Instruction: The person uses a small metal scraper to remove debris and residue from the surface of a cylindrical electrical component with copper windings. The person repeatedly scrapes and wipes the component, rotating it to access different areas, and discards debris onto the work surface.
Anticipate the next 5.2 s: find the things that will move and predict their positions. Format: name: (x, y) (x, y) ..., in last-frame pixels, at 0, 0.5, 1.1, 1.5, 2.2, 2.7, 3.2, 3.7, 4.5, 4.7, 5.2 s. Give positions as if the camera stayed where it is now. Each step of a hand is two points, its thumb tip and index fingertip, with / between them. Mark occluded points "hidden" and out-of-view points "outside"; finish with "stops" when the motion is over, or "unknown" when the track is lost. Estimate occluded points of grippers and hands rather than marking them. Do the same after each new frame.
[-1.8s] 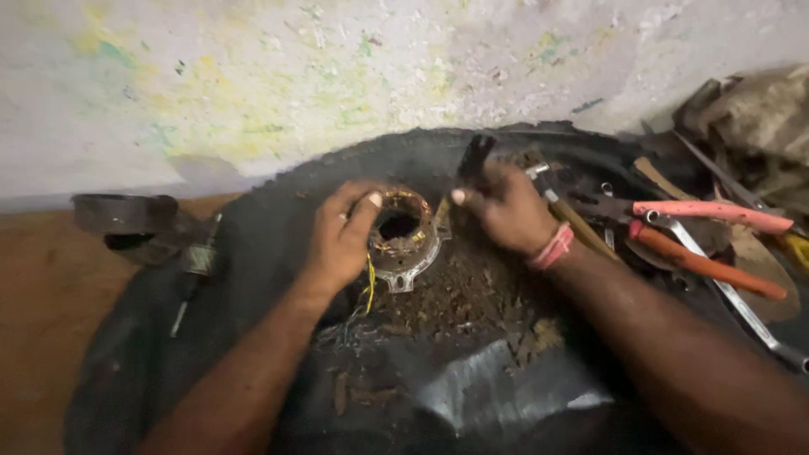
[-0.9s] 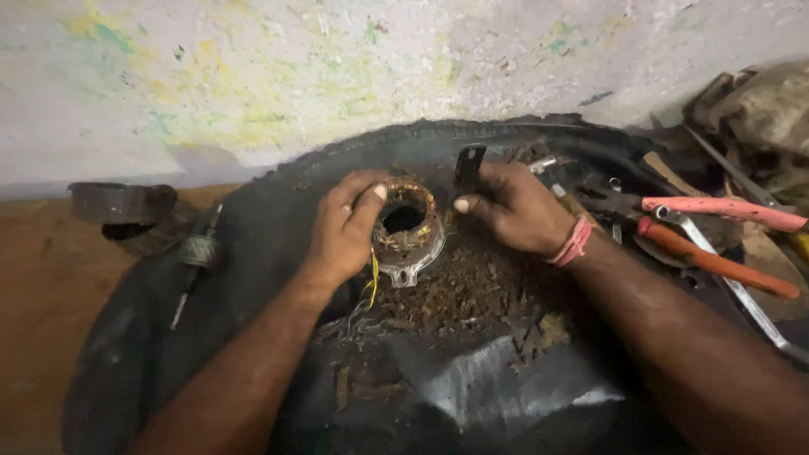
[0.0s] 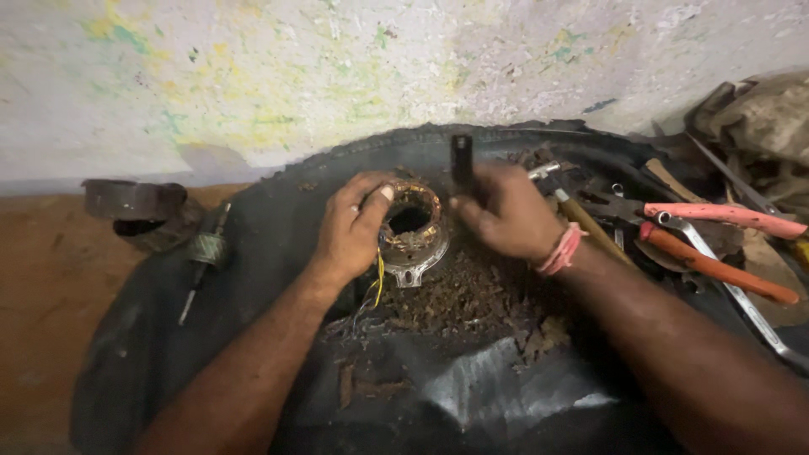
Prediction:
flat dark metal scraper: (463, 179) (488, 170) (483, 169) (479, 190) (450, 182) (468, 181) (463, 194) (467, 181) (479, 178) (471, 191) (470, 198)
right hand: (461, 202)/(462, 195) (478, 199)/(474, 184) (474, 198)/(467, 176) (478, 207)/(477, 194) (452, 213)/(449, 189) (463, 203)/(457, 181) (466, 215)/(462, 180) (463, 202)/(455, 184) (472, 202)/(468, 184) (463, 216)/(460, 203) (466, 225)/(456, 220)

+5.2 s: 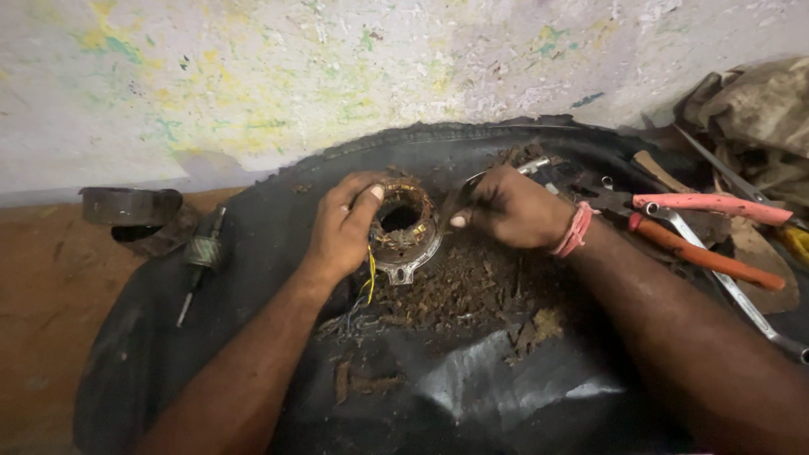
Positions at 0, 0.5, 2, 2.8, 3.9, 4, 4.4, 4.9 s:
flat dark metal scraper: (460, 196) (471, 209) (486, 243) (482, 201) (494, 207) stops
right hand: (457, 223)/(448, 218) (477, 224)/(459, 215) (500, 246)/(461, 230) (463, 228)/(461, 222) (473, 228)/(473, 221) (470, 233)/(472, 226) (470, 232)/(462, 228) (480, 229)/(474, 224)

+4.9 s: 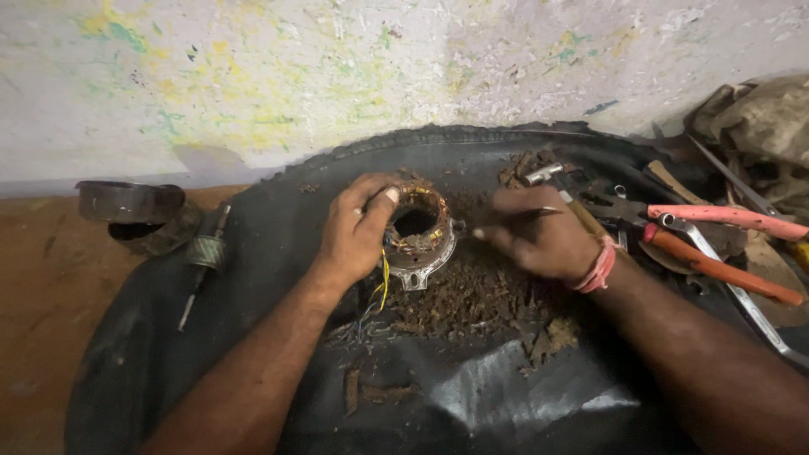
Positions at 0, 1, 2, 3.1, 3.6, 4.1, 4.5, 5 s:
flat dark metal scraper: (506, 219) (503, 219) (488, 227) (541, 193) (487, 252) (491, 233) (480, 227) (491, 227)
right hand: (490, 236)/(484, 231) (485, 237)/(492, 233) (477, 237)/(486, 220) (485, 220)/(495, 219) (474, 256)/(468, 257) (479, 231)/(474, 225) (467, 232)/(472, 232) (466, 232)/(464, 230)

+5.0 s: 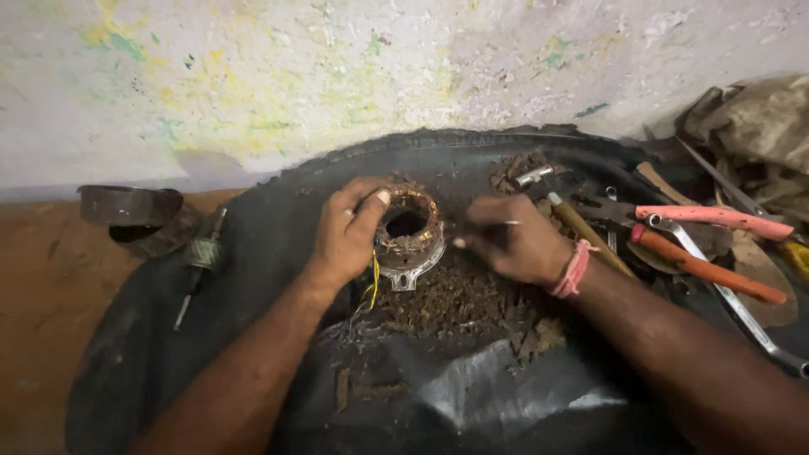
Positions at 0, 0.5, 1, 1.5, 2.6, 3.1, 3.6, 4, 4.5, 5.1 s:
flat dark metal scraper: (483, 229) (479, 223) (475, 218) (472, 212) (446, 224) (472, 236) (475, 219) (465, 215) (477, 207) (482, 219)
cylindrical motor stator with copper windings: (408, 234) (407, 234) (406, 234) (403, 233) (389, 242) stops
right hand: (459, 233)/(457, 232) (463, 233)/(463, 232) (453, 232)/(461, 230) (458, 224)/(463, 219) (453, 237)/(445, 222) (470, 247)/(467, 229) (472, 223)/(478, 220) (461, 216)/(455, 215) (471, 212)/(482, 214) (473, 216)/(477, 210)

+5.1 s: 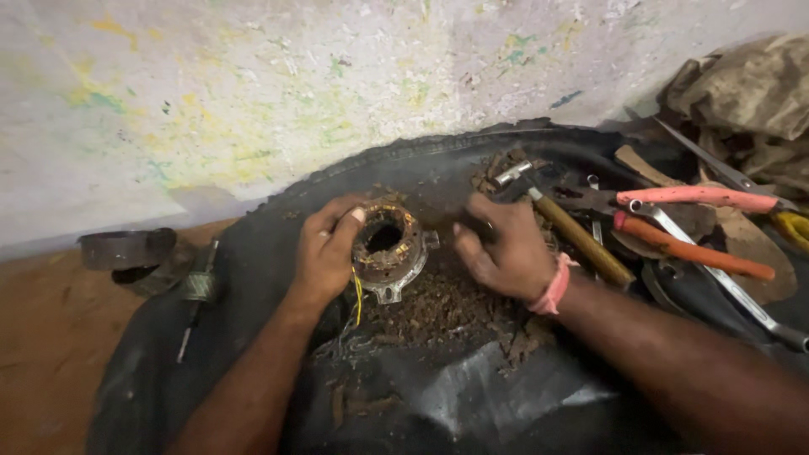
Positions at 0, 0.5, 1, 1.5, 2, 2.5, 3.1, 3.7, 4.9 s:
flat dark metal scraper: (465, 221) (440, 207) (476, 217) (451, 210) (284, 220) (311, 216) (318, 221) (334, 220) (306, 221)
left hand: (357, 214)/(368, 205) (357, 213)/(370, 204) (359, 210)/(370, 201) (347, 222)/(327, 180) (309, 223)/(310, 220) (331, 215)/(333, 210) (331, 225)/(314, 222) (344, 221)/(325, 229) (329, 223)/(311, 230)
right hand: (455, 220)/(459, 213) (444, 217)/(448, 213) (474, 224)/(468, 213) (469, 221)/(457, 204) (439, 186)/(436, 152) (450, 216)/(447, 184) (439, 254)/(430, 215) (416, 293)/(418, 217) (412, 297)/(430, 227)

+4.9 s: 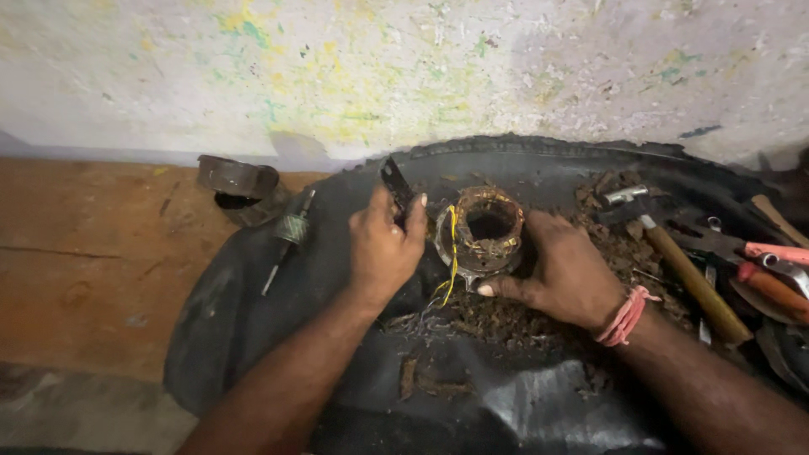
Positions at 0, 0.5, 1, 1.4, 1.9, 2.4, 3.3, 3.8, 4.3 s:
flat dark metal scraper: (401, 192) (397, 208) (409, 208) (409, 197) (423, 199) (417, 188) (416, 191) (404, 183) (412, 199)
left hand: (423, 200)/(403, 202) (413, 210)/(391, 214) (421, 207)/(401, 199) (421, 199)/(408, 198) (436, 208)/(422, 202) (433, 206)/(420, 198) (430, 203)/(417, 202) (427, 202)/(415, 200) (430, 211)/(417, 209)
right hand: (486, 293)/(517, 229) (488, 291)/(510, 215) (490, 290)/(514, 220) (487, 289)/(509, 215) (486, 289)/(507, 210) (487, 289)/(508, 212) (483, 290)/(499, 215) (488, 287)/(507, 216) (483, 289)/(506, 218)

